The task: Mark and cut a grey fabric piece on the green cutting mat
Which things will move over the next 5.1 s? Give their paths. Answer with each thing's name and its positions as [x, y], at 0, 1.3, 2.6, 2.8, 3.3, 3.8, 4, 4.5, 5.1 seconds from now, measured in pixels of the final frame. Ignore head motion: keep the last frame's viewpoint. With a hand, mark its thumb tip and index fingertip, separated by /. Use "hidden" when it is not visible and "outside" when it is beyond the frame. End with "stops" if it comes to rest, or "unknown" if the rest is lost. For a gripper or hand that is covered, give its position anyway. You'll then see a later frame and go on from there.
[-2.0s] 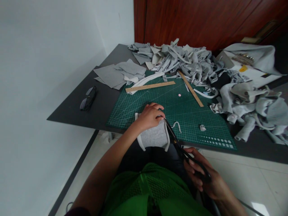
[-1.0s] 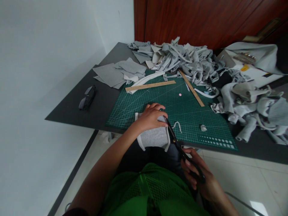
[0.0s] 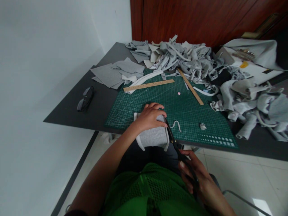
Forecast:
large black scissors: [178, 151] [178, 152] [178, 148] [178, 148] [178, 148] [179, 148] [179, 145] [178, 142] [178, 143]
left hand: [166, 126]/[165, 119] [164, 123]/[164, 118] [164, 123]/[163, 115] [164, 124]/[162, 116] [164, 123]/[164, 115] [164, 123]/[163, 115] [164, 123]/[164, 115] [164, 124]/[161, 115] [165, 123]/[162, 113]
right hand: [180, 160]/[177, 153] [179, 161]/[176, 153] [182, 156]/[179, 148] [182, 155]/[179, 149] [180, 156]/[178, 149] [182, 156]/[180, 151] [182, 152]/[180, 148] [182, 149]/[181, 145] [184, 149]/[181, 145]

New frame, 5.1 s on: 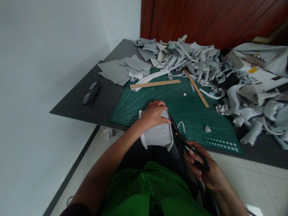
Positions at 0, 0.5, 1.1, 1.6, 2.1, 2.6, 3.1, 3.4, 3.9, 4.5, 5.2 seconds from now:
right hand: [190, 149]/[185, 146] [186, 150]/[183, 147] [186, 146]/[183, 143] [191, 145]/[185, 141] [191, 145]/[184, 141] [184, 146]/[181, 143] [183, 147]/[181, 143] [182, 147]/[180, 144] [181, 148]/[179, 143] [181, 148]/[180, 143] [181, 147]/[181, 140]

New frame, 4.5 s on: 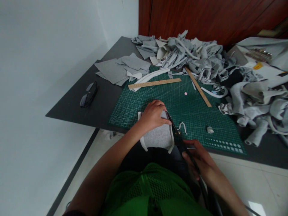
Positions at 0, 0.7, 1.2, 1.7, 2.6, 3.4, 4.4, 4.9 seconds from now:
grey fabric piece with curled edges: [157, 134] [157, 133] [157, 133] [158, 132] [156, 130] [157, 129] [176, 119] [185, 99]
large black scissors: [182, 144] [185, 140] [186, 139] [186, 137] [211, 142] [215, 110] [223, 79] [217, 85]
thin grey fabric strip: [183, 125] [183, 125] [183, 125] [182, 125] [212, 126] stops
left hand: [170, 124]/[166, 113] [169, 123]/[167, 117] [170, 122]/[165, 119] [168, 117]/[161, 110] [173, 126]/[166, 121] [184, 136]/[177, 117] [182, 117]/[175, 103] [183, 97]/[179, 89]
right hand: [182, 152]/[181, 146] [182, 150]/[182, 142] [184, 152]/[184, 143] [184, 150]/[182, 140] [208, 151]/[208, 147] [203, 125]/[207, 115] [203, 92]/[208, 89] [204, 97]/[201, 94]

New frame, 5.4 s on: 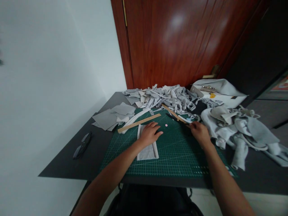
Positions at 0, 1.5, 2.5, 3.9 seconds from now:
grey fabric piece with curled edges: [147, 143] [140, 151] [140, 151] [158, 134]
large black scissors: [183, 122] [183, 129] stops
left hand: [162, 133]/[161, 127] [118, 133]/[111, 137] [110, 154]/[99, 161] [160, 140]/[164, 133]
right hand: [191, 125]/[190, 126] [199, 133]/[217, 138] [200, 141]/[213, 142] [157, 121]/[164, 124]

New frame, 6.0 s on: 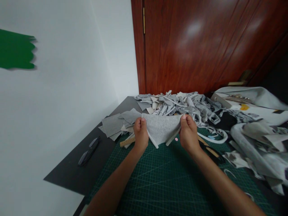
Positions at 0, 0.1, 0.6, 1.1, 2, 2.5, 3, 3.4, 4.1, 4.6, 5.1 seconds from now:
grey fabric piece with curled edges: hidden [162, 131] [164, 125] [161, 128] [159, 132] [162, 131] [161, 131] [154, 132] [156, 133] [156, 133] [158, 135]
large black scissors: [208, 150] [208, 150] [208, 150] [208, 150] [208, 150] [208, 150] [208, 150] [201, 146] [199, 144] [195, 141] [189, 138]

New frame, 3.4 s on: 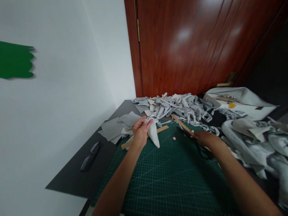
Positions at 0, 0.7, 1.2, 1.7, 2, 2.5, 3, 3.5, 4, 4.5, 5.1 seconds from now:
large black scissors: [196, 141] [194, 139] [191, 137] [186, 135] [184, 133] [180, 133] [169, 142] [172, 147] stops
left hand: [148, 120]/[144, 117] [152, 122]/[152, 124] [151, 121]/[150, 121] [158, 126]/[158, 123] [153, 123]/[157, 122] [147, 119]/[150, 121] [150, 121]/[149, 117] [153, 124]/[153, 118] [151, 125]/[155, 121] [154, 126]/[157, 122] [154, 127]/[156, 120]
right hand: [197, 138]/[192, 137] [201, 146]/[195, 140] [200, 146]/[196, 144] [189, 146]/[190, 142] [186, 142]/[187, 141] [178, 129]/[179, 133] [176, 159]/[164, 146] [179, 164]/[170, 148] [180, 164]/[170, 151] [176, 164]/[168, 152] [175, 164]/[167, 152]

